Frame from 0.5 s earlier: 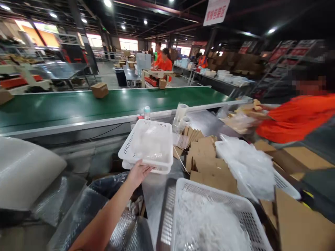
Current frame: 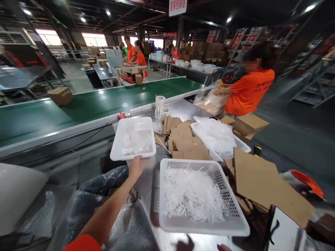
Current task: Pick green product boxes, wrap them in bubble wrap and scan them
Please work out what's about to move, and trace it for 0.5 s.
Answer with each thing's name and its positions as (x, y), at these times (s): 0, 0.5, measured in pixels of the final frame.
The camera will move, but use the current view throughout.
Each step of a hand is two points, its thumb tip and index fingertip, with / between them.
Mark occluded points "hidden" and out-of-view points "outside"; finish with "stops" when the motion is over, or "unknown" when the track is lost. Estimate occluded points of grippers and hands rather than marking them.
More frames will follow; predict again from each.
white plastic basket with clear wrap: (134, 137) (133, 129)
left hand: (143, 162)/(143, 159) (137, 141)/(137, 141)

